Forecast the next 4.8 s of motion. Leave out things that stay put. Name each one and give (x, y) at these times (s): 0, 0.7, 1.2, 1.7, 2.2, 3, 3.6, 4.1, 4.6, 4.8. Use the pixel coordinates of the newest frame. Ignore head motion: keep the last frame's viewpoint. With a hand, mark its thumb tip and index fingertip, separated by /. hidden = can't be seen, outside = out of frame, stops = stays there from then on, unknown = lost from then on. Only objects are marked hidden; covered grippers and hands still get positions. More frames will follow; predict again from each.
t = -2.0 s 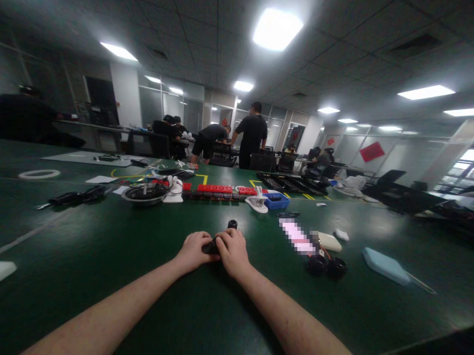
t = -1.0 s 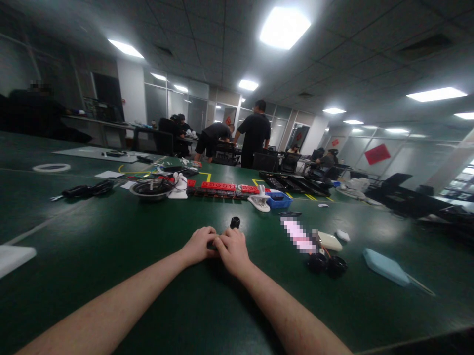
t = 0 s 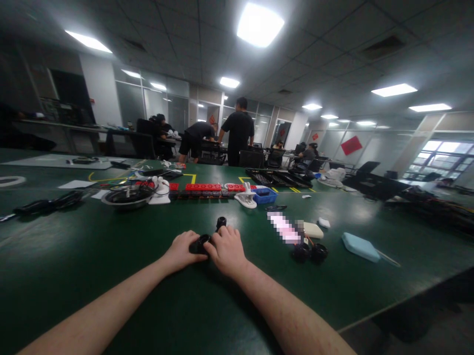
left hand: (207, 255)/(202, 246) (205, 254)/(201, 245) (207, 261)/(205, 251) (208, 259)/(207, 252) (207, 257)/(207, 254) (203, 253)/(203, 254) (200, 254)/(200, 250) stops
right hand: (204, 243)/(213, 243) (200, 247)/(212, 242) (198, 250)/(209, 244) (200, 253)/(207, 239) (201, 253)/(205, 240) (191, 268)/(200, 261) (201, 254)/(211, 257) (206, 245)/(213, 248) (207, 241)/(207, 238) (206, 242)/(206, 238)

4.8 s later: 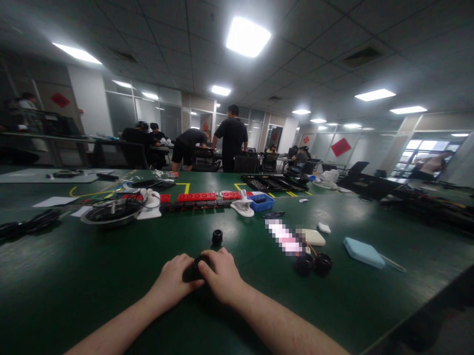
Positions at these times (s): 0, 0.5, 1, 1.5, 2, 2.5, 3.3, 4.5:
left hand: (201, 278)/(197, 272) (204, 284)/(201, 276) (198, 283)/(198, 276) (200, 281)/(199, 275) (200, 281)/(199, 276) (194, 280)/(197, 273) (193, 275)/(196, 273) (195, 275)/(193, 268)
right hand: (199, 263)/(200, 258) (193, 269)/(195, 268) (193, 275)/(193, 271) (196, 270)/(201, 260) (197, 270)/(199, 258) (190, 275)/(196, 265) (184, 289)/(190, 279) (193, 269)/(200, 247)

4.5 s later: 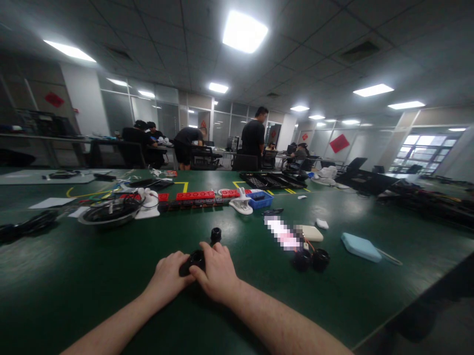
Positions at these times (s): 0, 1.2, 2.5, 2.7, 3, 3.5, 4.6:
black plastic cylindrical connector: (193, 263) (193, 270) (190, 273) (190, 273) (188, 273) (190, 263) (190, 264)
left hand: (194, 272)/(192, 266) (195, 278)/(194, 273) (194, 277)/(194, 274) (194, 277)/(194, 274) (193, 277)/(195, 276) (194, 270)/(191, 270) (196, 271)/(192, 268)
right hand: (192, 267)/(199, 245) (185, 276)/(191, 266) (198, 273)/(189, 270) (197, 274)/(189, 270) (198, 279)/(190, 279) (200, 276)/(197, 278) (203, 259)/(201, 255)

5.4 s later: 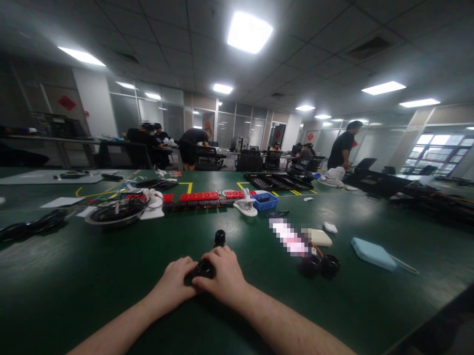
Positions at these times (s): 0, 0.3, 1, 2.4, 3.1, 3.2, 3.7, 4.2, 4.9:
left hand: (201, 284)/(201, 278) (200, 285)/(200, 278) (206, 285)/(197, 279) (202, 290)/(207, 262) (207, 288)/(204, 274) (207, 286)/(202, 277) (202, 285)/(200, 276) (197, 279)/(199, 277) (193, 280)/(196, 273)
right hand: (194, 282)/(202, 262) (196, 282)/(201, 263) (204, 284)/(195, 265) (208, 284)/(195, 264) (190, 275)/(202, 264) (190, 275)/(206, 265) (199, 284)/(204, 268) (192, 291)/(197, 283) (197, 287)/(207, 286)

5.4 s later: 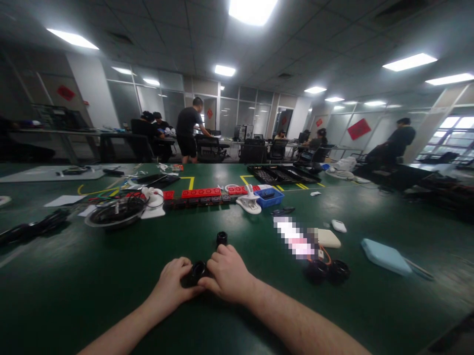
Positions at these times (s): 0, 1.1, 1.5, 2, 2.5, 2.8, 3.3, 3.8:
black plastic cylindrical connector: (193, 275) (198, 282) (197, 280) (197, 281) (197, 282) (195, 283) (191, 286) (188, 285)
left hand: (204, 285)/(197, 278) (203, 293)/(201, 282) (203, 294)/(201, 284) (201, 295)/(199, 283) (198, 295)/(200, 284) (202, 293)/(201, 286) (200, 293)/(201, 286) (196, 287)/(201, 286)
right hand: (198, 283)/(212, 273) (186, 304)/(208, 275) (196, 291)/(203, 274) (197, 288)/(201, 277) (194, 290)/(202, 277) (194, 291)/(201, 277) (189, 302)/(194, 286) (188, 317)/(195, 304)

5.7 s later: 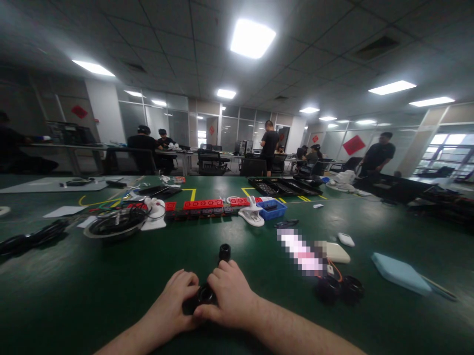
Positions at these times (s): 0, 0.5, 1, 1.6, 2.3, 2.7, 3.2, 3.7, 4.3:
black plastic cylindrical connector: (198, 300) (197, 300) (197, 301) (193, 303) (189, 306) (191, 300) (193, 291) (194, 291) (196, 294)
left hand: (206, 312)/(200, 305) (198, 315)/(202, 305) (198, 315)/(200, 305) (195, 314)/(203, 306) (194, 311)/(202, 306) (196, 305)/(200, 303) (201, 301)/(196, 296) (203, 302)/(196, 297) (204, 307)/(197, 300)
right hand: (194, 315)/(213, 292) (196, 309)/(203, 289) (196, 311)/(203, 292) (199, 311)/(200, 299) (191, 332)/(198, 320) (188, 340)/(199, 325) (198, 302)/(209, 301) (199, 294)/(214, 288) (195, 305)/(213, 289)

